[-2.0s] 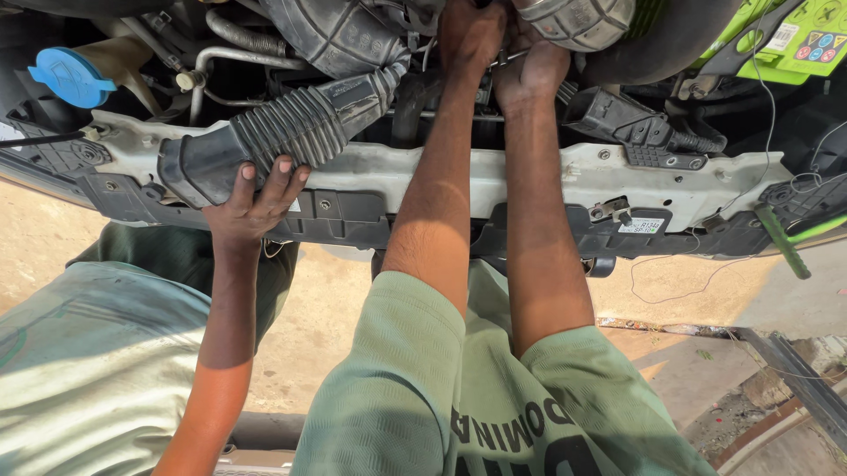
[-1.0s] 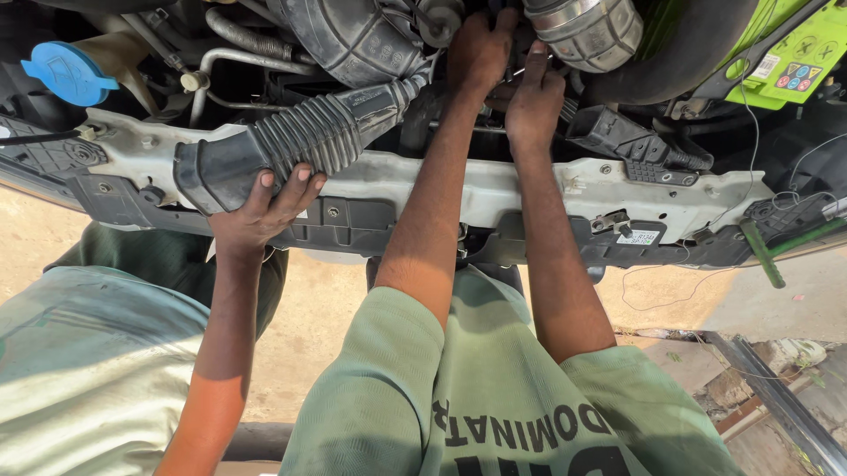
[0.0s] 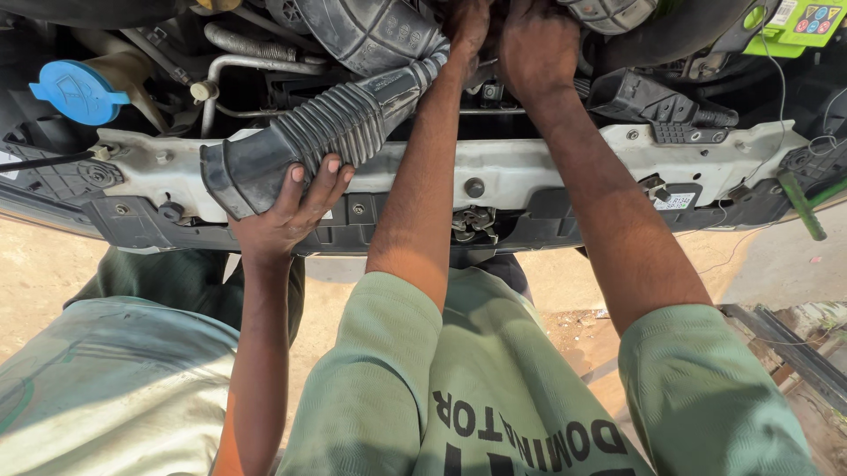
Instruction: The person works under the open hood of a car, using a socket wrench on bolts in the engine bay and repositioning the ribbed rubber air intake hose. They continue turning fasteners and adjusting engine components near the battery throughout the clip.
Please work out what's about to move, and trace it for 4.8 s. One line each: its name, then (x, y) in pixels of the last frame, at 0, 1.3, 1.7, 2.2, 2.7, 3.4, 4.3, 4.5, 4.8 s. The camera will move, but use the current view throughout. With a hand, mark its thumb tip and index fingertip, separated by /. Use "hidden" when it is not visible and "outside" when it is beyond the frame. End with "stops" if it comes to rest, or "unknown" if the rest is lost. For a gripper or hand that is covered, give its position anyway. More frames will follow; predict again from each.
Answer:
left hand: (332, 184)/(345, 170) (329, 177)/(349, 170) (309, 159)/(347, 162) (275, 159)/(355, 155) (286, 155)/(346, 158) (289, 156)/(348, 158) (315, 163)/(345, 153) (322, 168)/(343, 155) (306, 163)/(340, 158)
right hand: (516, 32)/(531, 13) (477, 14)/outside (511, 20)/outside (498, 6)/outside (504, 21)/outside (495, 26)/outside (474, 15)/outside (468, 20)/outside (511, 26)/outside

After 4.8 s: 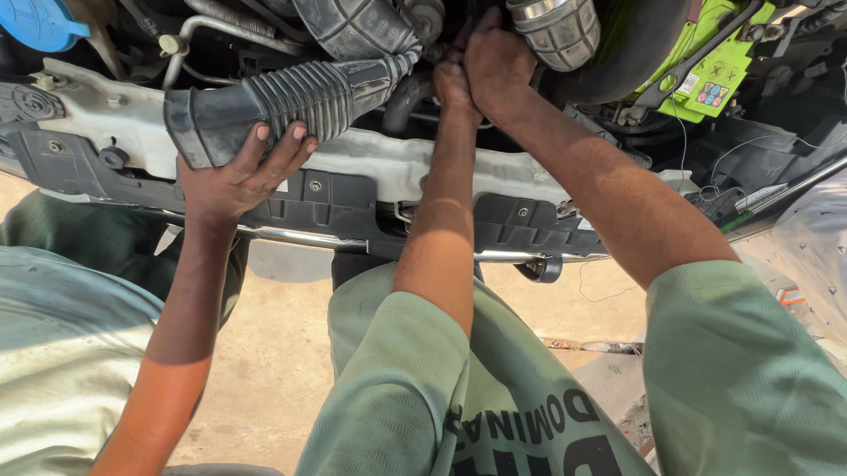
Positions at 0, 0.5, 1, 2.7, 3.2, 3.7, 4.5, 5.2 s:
left hand: (270, 142)/(306, 140) (286, 150)/(306, 141) (280, 151)/(303, 141) (269, 138)/(287, 113) (263, 140)/(281, 119) (258, 145)/(274, 122) (255, 136)/(264, 116) (265, 141)/(280, 124)
right hand: (481, 53)/(499, 26) (467, 61)/(488, 36) (450, 65)/(473, 38) unknown

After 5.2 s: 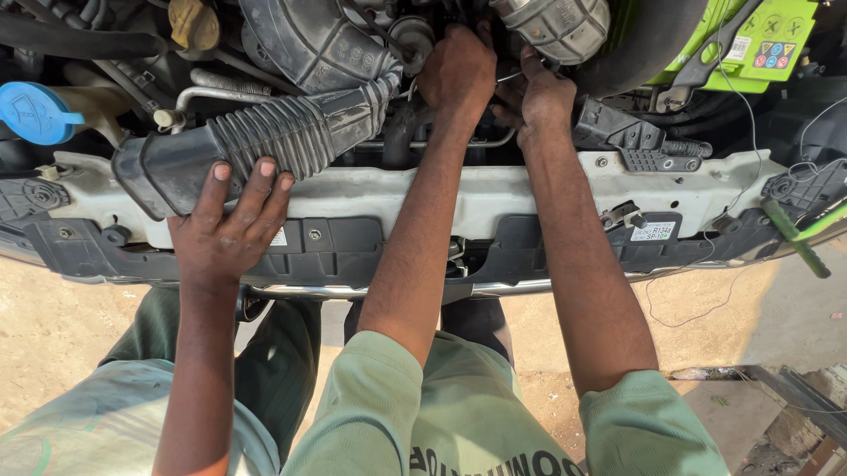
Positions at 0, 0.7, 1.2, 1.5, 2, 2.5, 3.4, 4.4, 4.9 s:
metal socket wrench: (504, 79) (497, 83) (505, 86) (497, 89) (484, 94) (487, 96) (503, 87) (498, 72) (479, 77)
left hand: (272, 196)/(282, 177) (279, 205)/(291, 184) (280, 211)/(292, 191) (281, 212)/(293, 192) (283, 211)/(291, 190) (279, 213)/(286, 193) (273, 209)/(279, 189) (294, 178)/(294, 152) (274, 137)/(288, 139)
right hand: (527, 52)/(514, 64) (538, 44)/(504, 27) (500, 22)/(476, 29) (504, 30)/(473, 21) (503, 26)/(452, 38) (491, 43)/(463, 41) (484, 5)/(467, 17) (471, 5)/(467, 36) (470, 5)/(474, 52)

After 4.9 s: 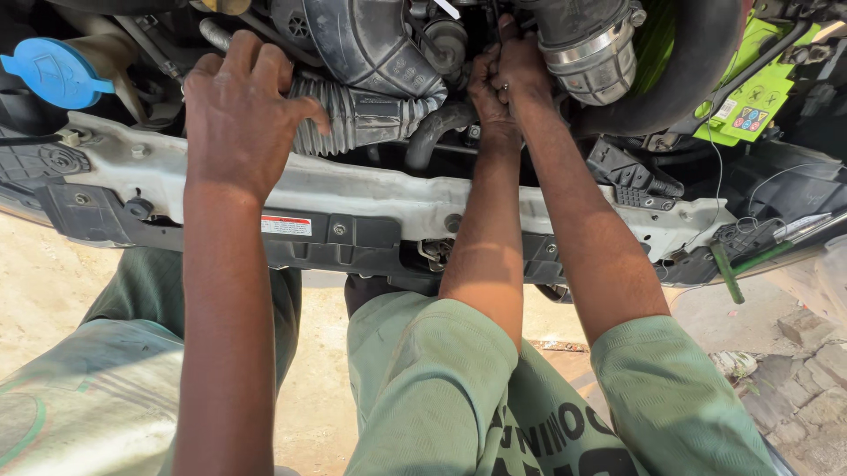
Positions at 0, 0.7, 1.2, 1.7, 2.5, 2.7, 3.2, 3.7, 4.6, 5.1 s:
metal socket wrench: (504, 89) (520, 79) (510, 80) (485, 95) (504, 99) (506, 99) (506, 96) (511, 98) (521, 101) (524, 99)
left hand: (300, 120)/(313, 123) (299, 135)/(293, 105) (134, 253)/(130, 243) (387, 111)/(407, 103) (566, 59)/(536, 91) (559, 60)/(541, 88) (549, 65)/(508, 82) (556, 64)/(510, 74) (556, 29)/outside (568, 16)/outside
right hand: (503, 7)/(497, 54) (504, 4)/(492, 42) (510, 11)/(500, 46) (494, 6)/(503, 35) (515, 30)/(513, 50) (517, 48)/(501, 78) (530, 67)/(525, 57) (546, 54)/(511, 53) outside outside

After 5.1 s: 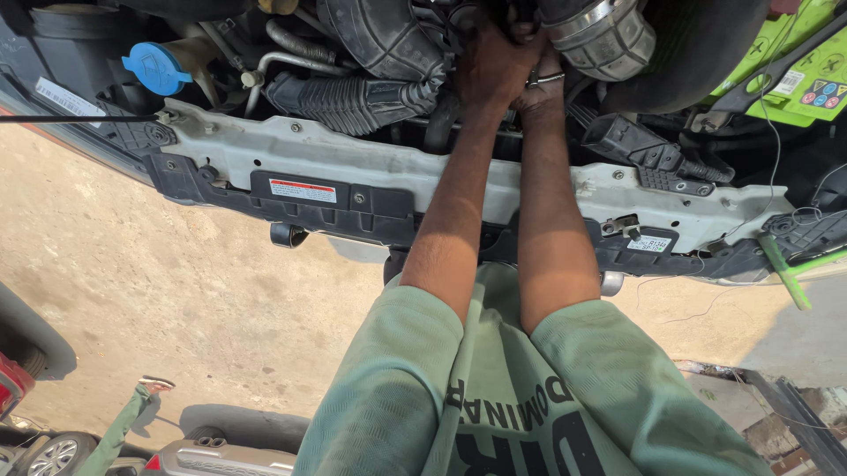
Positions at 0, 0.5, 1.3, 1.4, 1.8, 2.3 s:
left hand: outside outside/(503, 4) (609, 71)/(503, 26) (609, 70)/(503, 28) (548, 24)/(555, 44) (496, 10)/outside
right hand: outside outside outside/(516, 2) outside/(513, 1) (511, 16)/(527, 24) (527, 9)/(548, 7)

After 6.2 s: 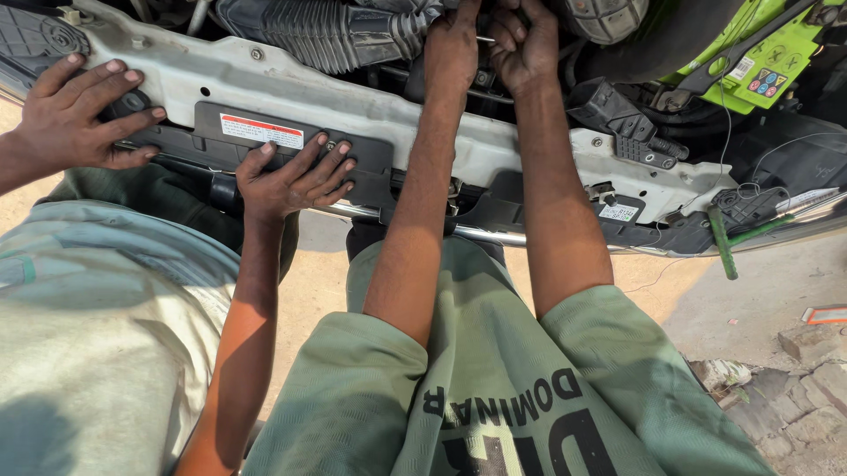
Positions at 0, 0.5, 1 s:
left hand: outside/(484, 29) (496, 57)/(466, 52) (490, 50)/(461, 44)

